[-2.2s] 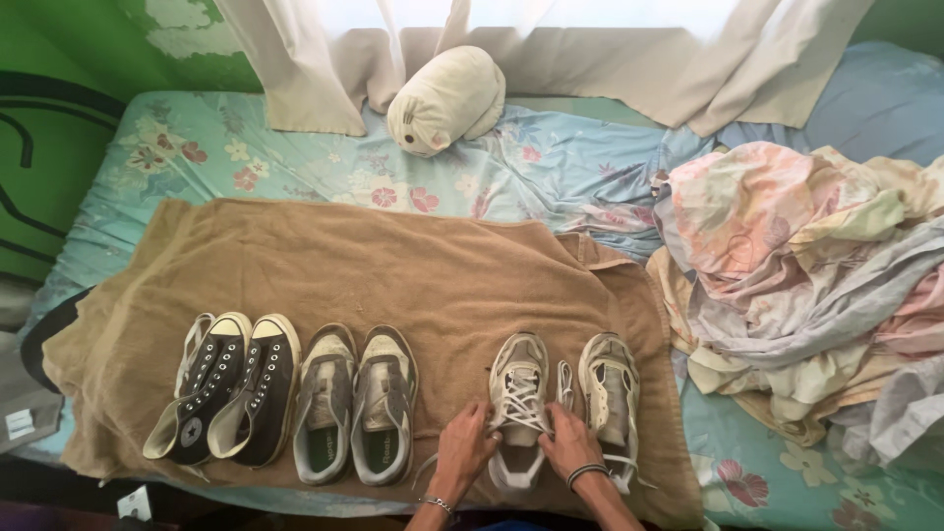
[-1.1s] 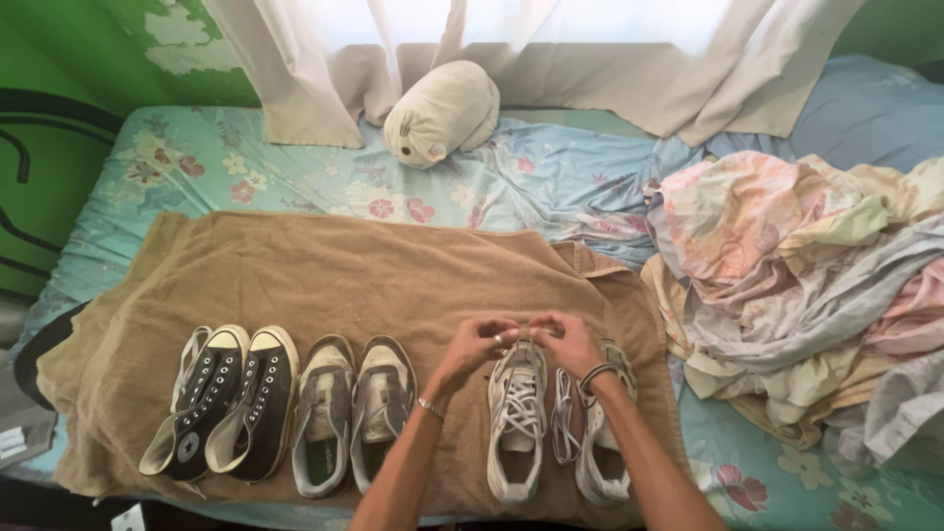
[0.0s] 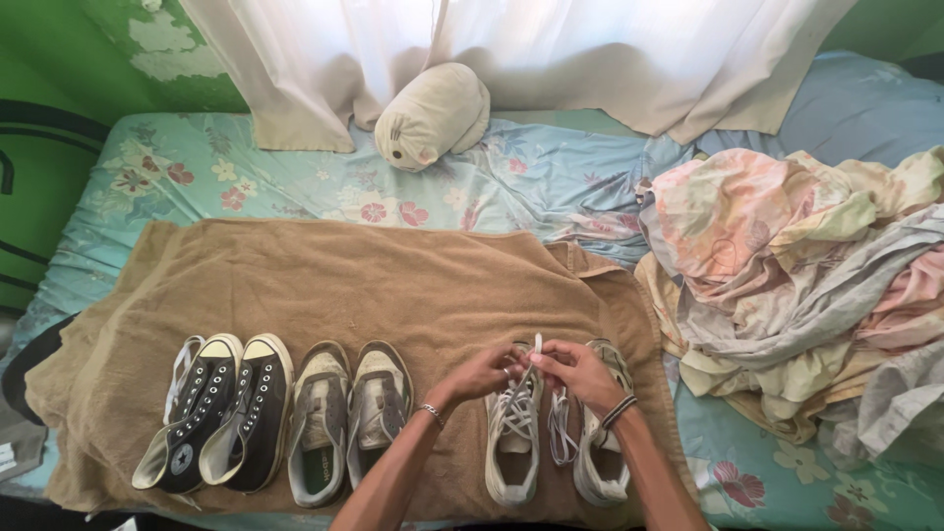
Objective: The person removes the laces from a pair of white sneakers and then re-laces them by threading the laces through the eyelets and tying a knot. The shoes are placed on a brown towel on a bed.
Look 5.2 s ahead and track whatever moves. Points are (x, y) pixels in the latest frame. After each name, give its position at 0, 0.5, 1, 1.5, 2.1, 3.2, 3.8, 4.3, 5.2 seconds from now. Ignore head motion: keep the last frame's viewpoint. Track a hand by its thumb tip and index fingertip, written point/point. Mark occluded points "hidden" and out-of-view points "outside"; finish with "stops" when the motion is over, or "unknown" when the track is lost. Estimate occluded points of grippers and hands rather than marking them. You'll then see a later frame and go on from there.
white shoelace: (519, 392) (509, 401) (505, 405) (507, 405) (503, 413) (503, 417) (509, 406) stops
left hand: (524, 370)/(526, 372) (515, 382)/(514, 356) (510, 386)/(508, 362) (513, 383)/(505, 373) (452, 410)/(447, 415) (483, 425)/(483, 423) (501, 392)/(509, 410) (519, 408)/(524, 397) (514, 406)/(513, 415)
right hand: (536, 360)/(529, 360) (509, 409)/(514, 376) (500, 404)/(496, 394) (512, 391)/(515, 403) (573, 422)/(577, 432) (534, 427)/(538, 427) (526, 399)/(519, 410) (526, 412)/(518, 404) (521, 419)/(526, 404)

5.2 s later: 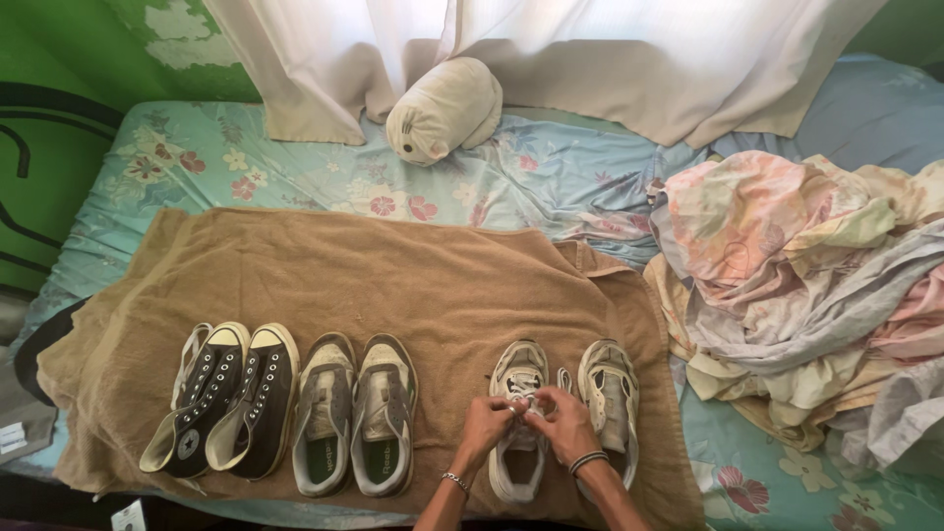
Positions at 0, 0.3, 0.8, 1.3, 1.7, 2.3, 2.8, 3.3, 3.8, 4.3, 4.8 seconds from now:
white and beige sneaker: (518, 420) (518, 420) (517, 418) (489, 413) (493, 423) stops
white shoelace: (521, 401) (520, 406) (501, 408) stops
white shoelace: (563, 382) (563, 382) (563, 382) (563, 382) (563, 382) (627, 400) (648, 376) (630, 333) (725, 391) (744, 450) (772, 396)
left hand: (522, 404)/(522, 413) (498, 403)/(506, 412) (512, 450)/(492, 401) (472, 441)/(466, 407) (539, 414)/(534, 404) (586, 418)/(584, 409) (537, 369)/(538, 370) (383, 298)/(381, 299) (641, 479)/(643, 472) outside/(591, 528) (580, 520)/(568, 519)
right hand: (530, 418)/(534, 403) (547, 410)/(550, 412) (518, 452)/(554, 400) (503, 449)/(512, 405) (578, 438)/(580, 430) (599, 404)/(613, 387) (616, 388)/(620, 403) (867, 398)/(862, 412) (638, 395)/(614, 394) (774, 339)/(759, 340) (806, 301)/(796, 295)

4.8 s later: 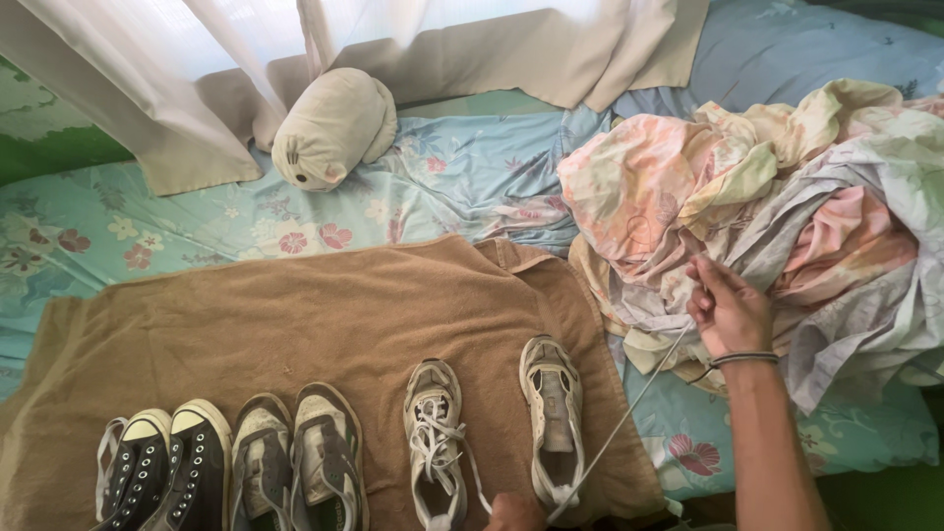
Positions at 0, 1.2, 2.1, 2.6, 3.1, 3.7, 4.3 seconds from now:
white shoelace: (608, 440) (578, 397) (548, 402) (553, 400) (552, 404) stops
left hand: (536, 522)/(526, 521) (565, 383)/(564, 382) (545, 388)/(540, 385) (549, 397)/(548, 385) (540, 394)/(547, 393) (542, 391)/(545, 389) (548, 394)/(546, 387)
right hand: (703, 266)/(694, 261) (577, 375)/(579, 367) (553, 383)/(552, 380) (559, 380)/(556, 378) (554, 382)/(551, 382) (555, 388)/(554, 384) (556, 384)/(558, 386)

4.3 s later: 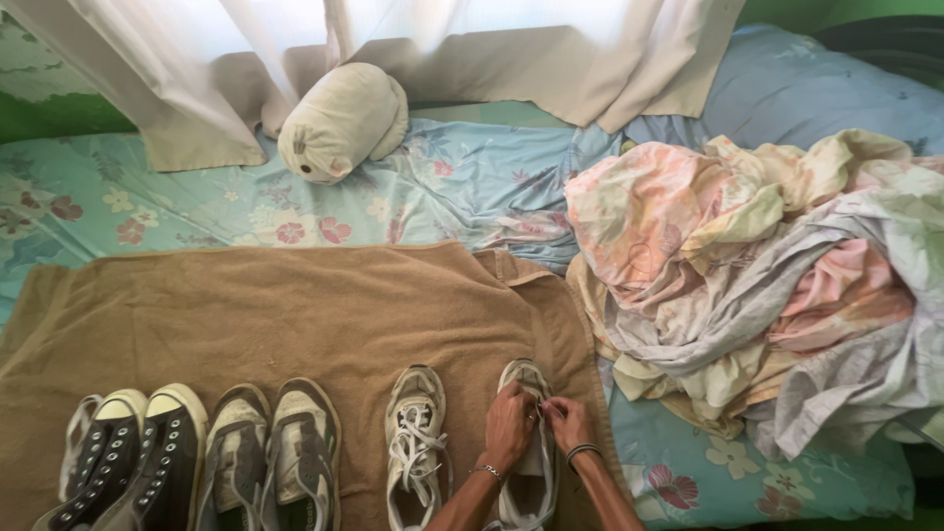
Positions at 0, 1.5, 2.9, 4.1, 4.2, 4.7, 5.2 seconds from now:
white shoelace: (541, 431) (521, 408) (506, 418) (496, 423) (497, 423) (500, 420) (505, 412)
left hand: (536, 411)/(535, 404) (523, 399)/(508, 380) (502, 408)/(503, 397) (492, 409)/(491, 403) (494, 409)/(491, 402) (497, 400)/(495, 399) (506, 398)/(504, 398)
right hand: (545, 401)/(545, 403) (538, 391)/(531, 388) (513, 401)/(515, 399) (503, 401)/(504, 398) (500, 400)/(502, 398) (506, 405)/(508, 399) (512, 400)/(522, 383)

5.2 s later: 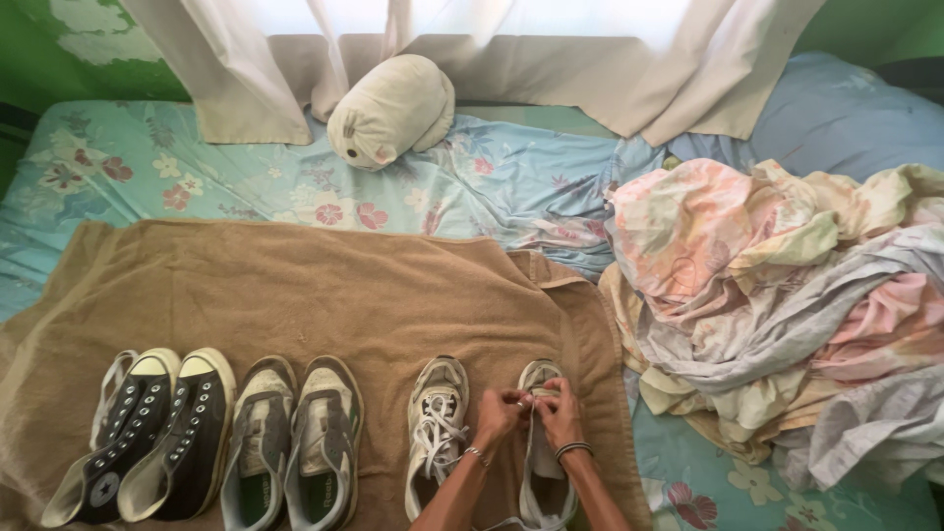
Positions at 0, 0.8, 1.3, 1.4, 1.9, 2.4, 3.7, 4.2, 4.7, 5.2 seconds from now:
white and beige sneaker: (546, 444) (548, 436) (554, 435) (554, 437) (557, 439) (557, 439) (563, 439) (519, 440) stops
white shoelace: (529, 409) (504, 389) (492, 386) (493, 388) (525, 389) (563, 394) (554, 398) (524, 400) (516, 399) (489, 398)
left hand: (532, 395)/(529, 396) (480, 379)/(475, 378) (335, 325)/(332, 321) (299, 319)/(297, 316) (313, 327)/(321, 323) (386, 334)/(393, 335) (290, 375)/(287, 375) (315, 364)/(308, 362) (262, 379)/(260, 392) (199, 344)/(204, 360)
right hand: (538, 398)/(549, 382) (533, 411)/(540, 421) (547, 408)/(552, 416) (545, 408)/(551, 418) (589, 430)/(589, 436) (747, 437)/(732, 431) (550, 397)/(555, 406) (500, 395)/(510, 407) (565, 412)/(566, 430) (500, 397)/(509, 404)

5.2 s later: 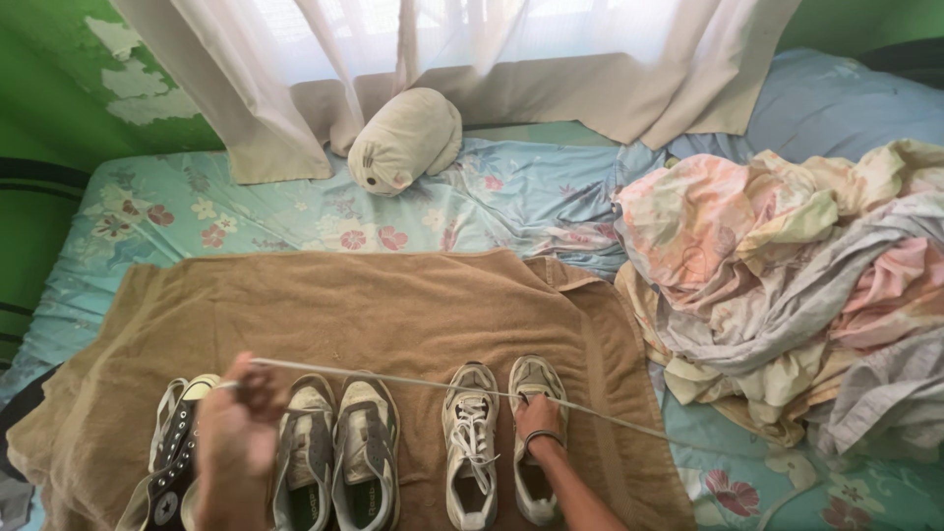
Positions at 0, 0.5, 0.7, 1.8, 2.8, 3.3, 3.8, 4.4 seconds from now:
white shoelace: (509, 394) (500, 397) (486, 397) (499, 388) (550, 406) (549, 399) (556, 395) (551, 417)
left hand: (241, 360)/(247, 374) (133, 359)/(143, 376) (63, 371)/(78, 393) unknown
right hand: (519, 400)/(528, 407) (522, 409)/(529, 416) (522, 408)/(529, 414) (825, 429)/(816, 438) (688, 206)/(671, 207) (871, 190)/(856, 183) outside (885, 96)/(863, 105)

